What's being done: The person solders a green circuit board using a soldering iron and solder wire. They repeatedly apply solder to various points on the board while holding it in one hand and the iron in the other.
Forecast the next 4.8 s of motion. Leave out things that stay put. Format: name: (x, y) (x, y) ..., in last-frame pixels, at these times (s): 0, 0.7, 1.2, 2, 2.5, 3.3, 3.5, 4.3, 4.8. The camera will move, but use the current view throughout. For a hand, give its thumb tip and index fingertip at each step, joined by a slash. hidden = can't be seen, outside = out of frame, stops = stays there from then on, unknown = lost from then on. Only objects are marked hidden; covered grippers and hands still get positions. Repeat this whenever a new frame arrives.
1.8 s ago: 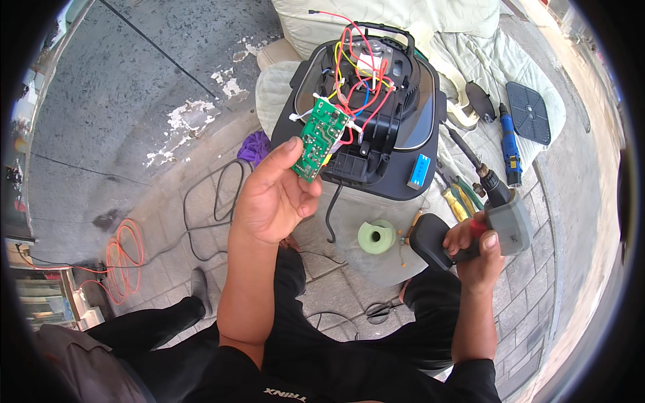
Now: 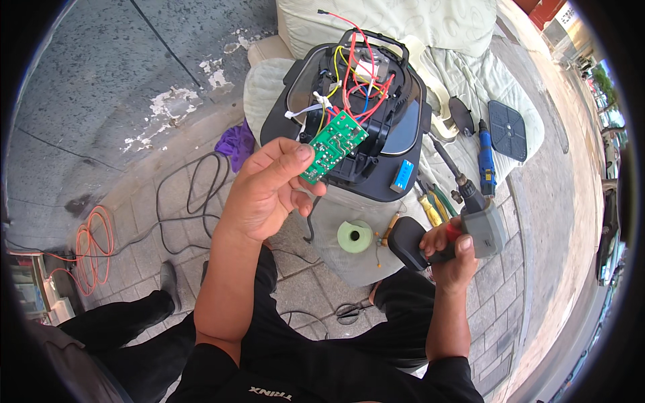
green circuit board: (334, 146) (343, 152) (347, 152) (353, 155) (354, 155) (350, 151) (344, 146) (336, 138) (333, 137)
left hand: (298, 151)/(303, 155) (308, 158)/(310, 159) (313, 160)/(311, 160) (325, 173)/(317, 162) (331, 172)/(322, 164) (324, 160)/(321, 159) (313, 151)/(317, 155) (302, 138)/(320, 146) (295, 135)/(314, 144)
right hand: (468, 240)/(451, 218) (469, 241)/(450, 221) (468, 240)/(450, 219) (468, 241)/(450, 218) (469, 241)/(451, 220) (469, 243)/(450, 220) (466, 246)/(449, 219) (463, 244)/(446, 218) (452, 244)/(438, 224)

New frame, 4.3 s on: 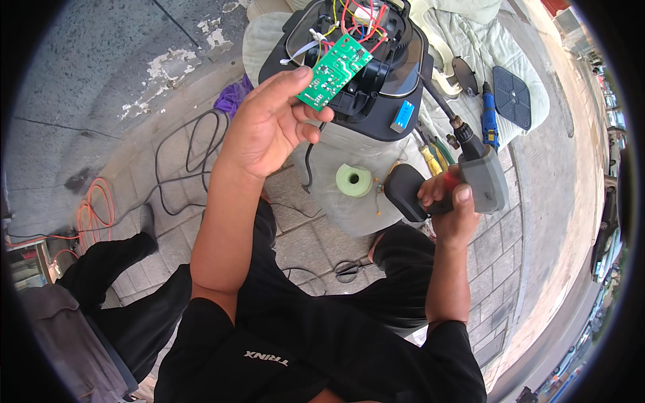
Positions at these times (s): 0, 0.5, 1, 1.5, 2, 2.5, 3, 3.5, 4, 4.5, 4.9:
green circuit board: (334, 72) (345, 70) (360, 78) (341, 101) (308, 91) (283, 84) (285, 72) (288, 60) (290, 48) (295, 38) (291, 33)
gray soldering gun: (479, 176) (471, 174) (475, 170) (486, 197) (379, 279) (312, 180) (284, 140) stops
left hand: (299, 70)/(318, 80) (292, 68)/(311, 78) (336, 101)/(310, 68) (344, 92)/(332, 56) (325, 75)/(307, 35) (320, 87)/(314, 59) (331, 83)/(321, 76) (344, 101)/(334, 65) (326, 88)/(304, 46) (313, 87)/(291, 51) (300, 83)/(289, 52)
right hand: (465, 190)/(448, 165) (454, 189)/(440, 171) (456, 192)/(441, 176) (471, 211)/(457, 183) (371, 290)/(374, 275) (268, 215)/(277, 203) (282, 150)/(293, 144) (280, 163)/(304, 155) (347, 125)/(346, 116) (341, 70)/(338, 62) (325, 76)/(324, 62)

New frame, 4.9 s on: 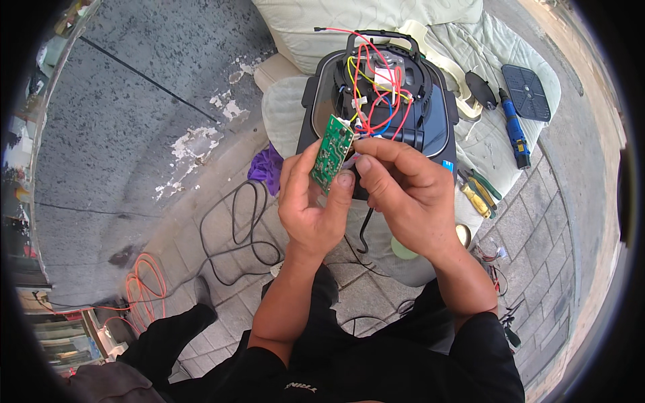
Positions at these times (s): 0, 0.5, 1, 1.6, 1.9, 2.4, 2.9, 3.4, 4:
green circuit board: (332, 152) (330, 153) (330, 154) (334, 157) (351, 168) (366, 184) stops
left hand: (342, 175)/(321, 141) (341, 176)/(320, 148) (339, 176)/(321, 149) (351, 180)/(325, 148) (361, 184)/(334, 151) (359, 204)/(330, 173) (233, 292)/(223, 284) unknown
right hand: (367, 168)/(361, 150) (364, 168)/(358, 152) (364, 167)/(357, 150) (368, 167)/(362, 152) (418, 147)/(410, 143) (471, 169)/(459, 157) (524, 398)/(515, 369) unknown

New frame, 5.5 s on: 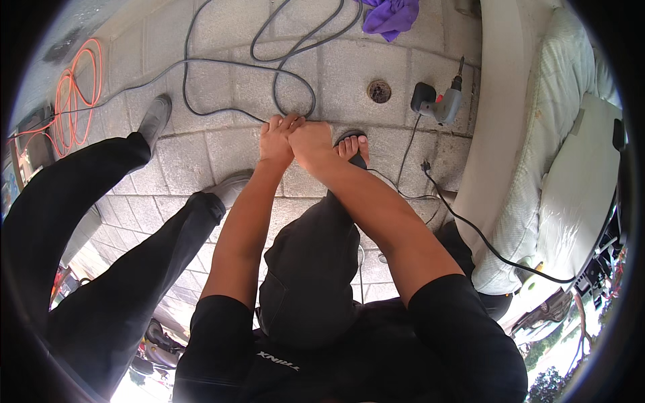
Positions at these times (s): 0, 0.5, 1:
left hand: (298, 136)/(302, 120) (299, 131)/(297, 109) (294, 152)/(286, 132)
right hand: (305, 145)/(303, 144) (330, 129)/(331, 117) (378, 215)/(385, 192)

